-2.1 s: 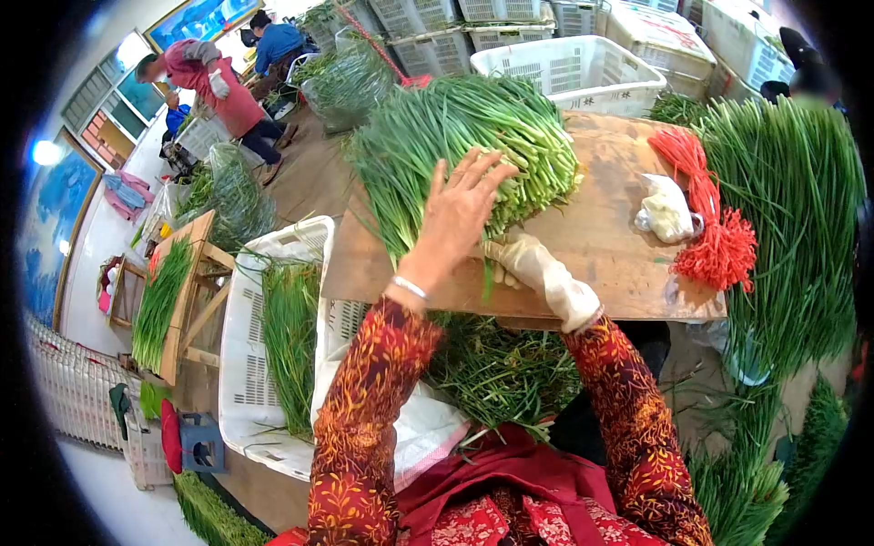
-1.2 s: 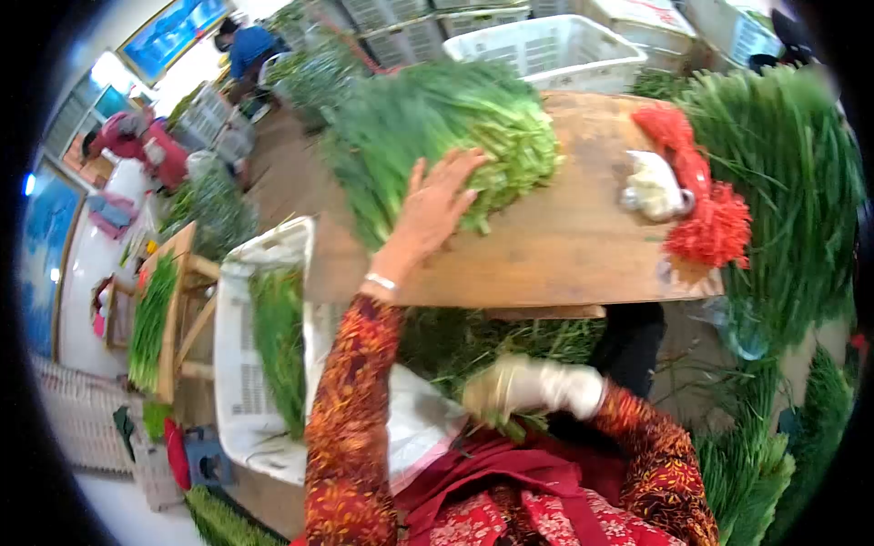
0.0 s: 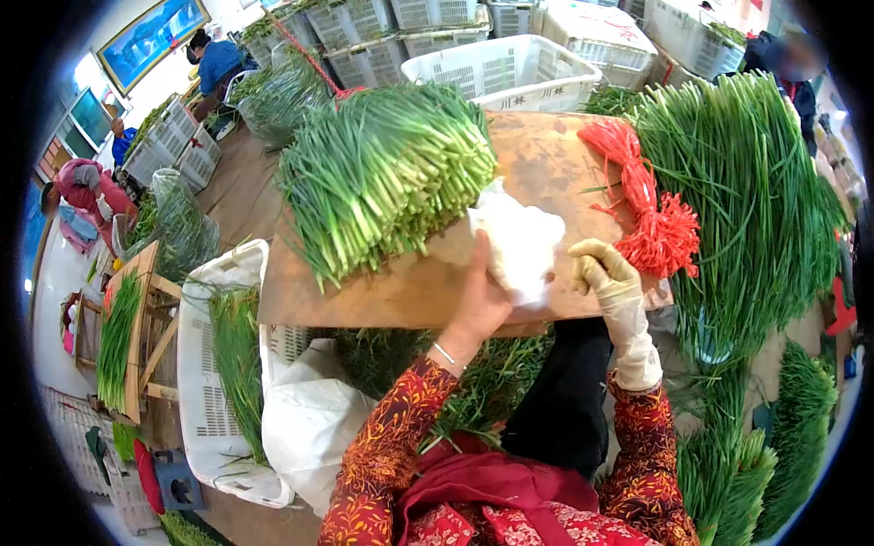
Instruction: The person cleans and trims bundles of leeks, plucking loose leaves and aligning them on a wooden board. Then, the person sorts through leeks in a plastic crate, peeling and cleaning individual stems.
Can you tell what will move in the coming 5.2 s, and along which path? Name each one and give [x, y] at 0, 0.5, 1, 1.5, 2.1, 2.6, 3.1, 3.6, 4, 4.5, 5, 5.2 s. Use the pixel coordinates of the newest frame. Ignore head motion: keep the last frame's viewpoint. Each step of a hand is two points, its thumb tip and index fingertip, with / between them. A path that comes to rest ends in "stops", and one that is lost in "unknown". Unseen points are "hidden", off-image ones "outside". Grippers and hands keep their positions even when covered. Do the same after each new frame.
thin plastic bag with pale contents: [518, 243] [492, 278] [538, 337] [547, 425] [570, 499] [597, 496] [631, 473] [556, 289] [565, 209] [588, 207] [571, 222] [571, 222]
left hand: [472, 231]/[515, 218] [468, 280]/[490, 264] [499, 350]/[528, 333] [543, 479]/[569, 403] [526, 524]/[566, 473] [540, 525]/[585, 481] [529, 532]/[577, 494] [537, 277]/[549, 263] [578, 209]/[563, 192] [618, 275]/[619, 237] [217, 393]/[214, 384] [249, 414]/[239, 413]
right hand: [586, 260]/[578, 248] [555, 289]/[548, 277] [581, 255]/[560, 255] [541, 389]/[492, 378] [523, 433]/[516, 457] [583, 407]/[561, 423] [629, 363]/[594, 370] [592, 359]/[590, 332] [576, 259]/[595, 226] [654, 290]/[634, 265] [367, 388]/[371, 392] [354, 379]/[355, 383]

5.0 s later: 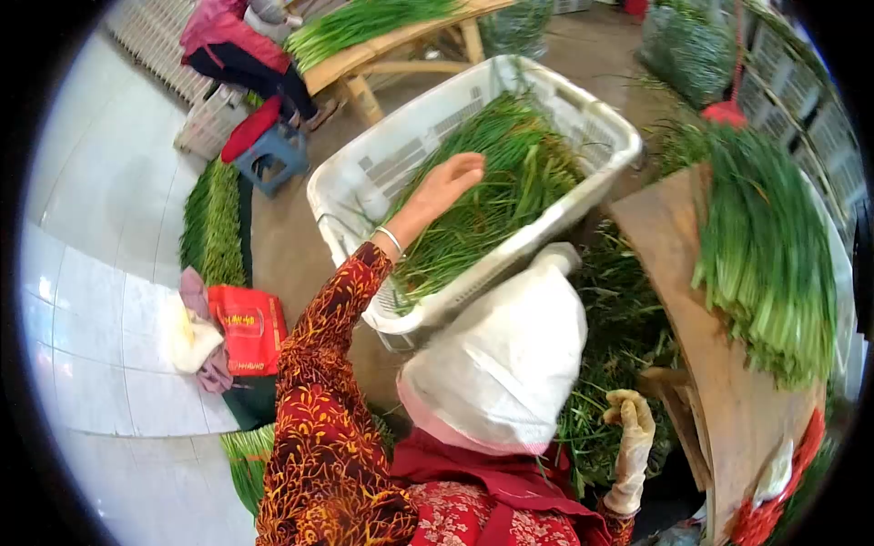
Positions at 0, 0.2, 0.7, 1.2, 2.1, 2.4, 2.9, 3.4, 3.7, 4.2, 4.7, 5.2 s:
bunch of untrimmed green leeks: hidden hidden [504, 130] [504, 130] [508, 133] [508, 131] [508, 130] [486, 145] [489, 146] [485, 163] [484, 150] [492, 163]
left hand: [476, 180]/[474, 164] [443, 208]/[428, 191] [522, 156]/[505, 122] [519, 156]/[495, 123] [513, 161]/[494, 125] [514, 160]/[492, 126] [505, 152]/[479, 134] [475, 169]/[450, 157] [473, 195]/[451, 173] [474, 240]/[458, 196] [477, 111]/[477, 108] [540, 153]/[537, 148]
right hand: [629, 395]/[618, 393] [604, 350]/[596, 348] [587, 337]/[581, 339] [583, 342]/[579, 345] [580, 345]/[575, 346] [579, 343]/[573, 345] [586, 334]/[578, 338] [572, 229]/[579, 213] [513, 168]/[537, 133] [495, 166]/[502, 132] [489, 165]/[491, 152] [487, 183]/[495, 161]

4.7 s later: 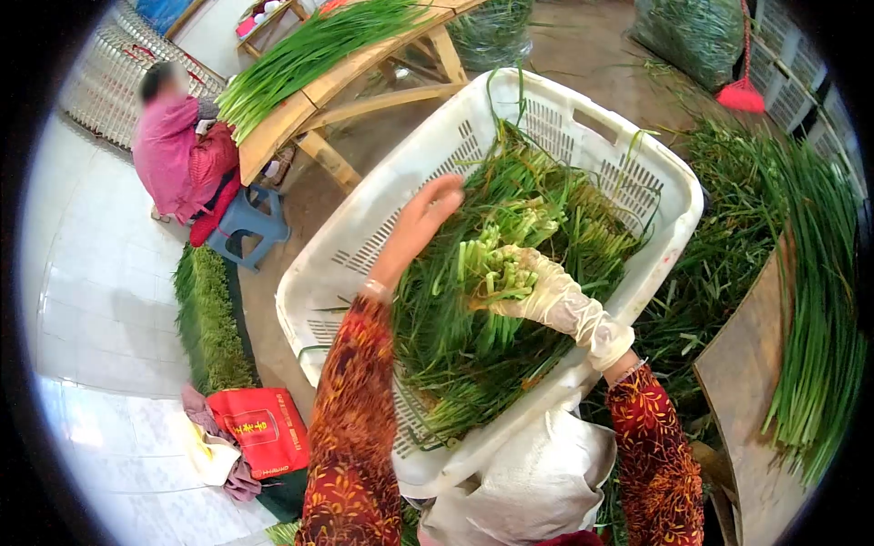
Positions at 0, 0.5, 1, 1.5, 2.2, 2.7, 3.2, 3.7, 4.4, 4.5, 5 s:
bunch of untrimmed green leeks: [485, 280] [498, 286] [501, 285] [488, 280] [488, 275] [488, 281] [487, 287] [476, 293] [472, 287] [468, 299] [476, 295]
left hand: [462, 204]/[461, 187] [558, 234]/[549, 214] [553, 264]/[550, 234] [463, 239]/[459, 224] [474, 307]/[456, 226] [478, 311]/[480, 247] [481, 314]/[477, 261] [462, 323]/[456, 264] [465, 319]/[436, 245] [468, 319]/[443, 241] [469, 318]/[463, 270]
right hand: [495, 302]/[494, 263] [495, 315]/[501, 268] [494, 324]/[496, 279] [510, 261]/[492, 246] [490, 296]/[522, 223] [489, 297]/[530, 224] [486, 295]/[519, 234] [480, 309]/[493, 235] [478, 293]/[508, 222] [475, 305]/[497, 225] [478, 298]/[502, 236]

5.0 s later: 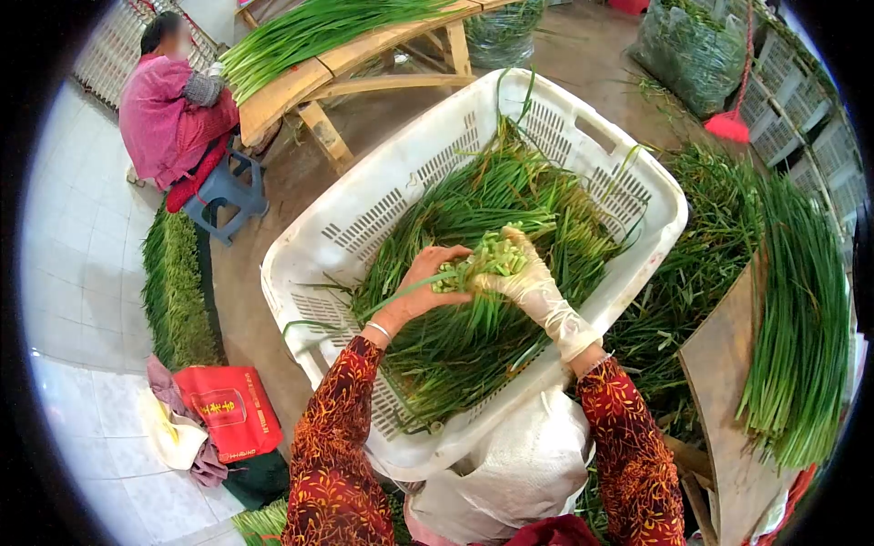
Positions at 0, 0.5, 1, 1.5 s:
left hand: [469, 298]/[466, 251] [468, 300]/[452, 232] [462, 309]/[472, 256] [470, 303]/[457, 236]
right hand: [482, 278]/[506, 223] [479, 290]/[493, 218] [487, 297]/[477, 246] [475, 289]/[485, 253]

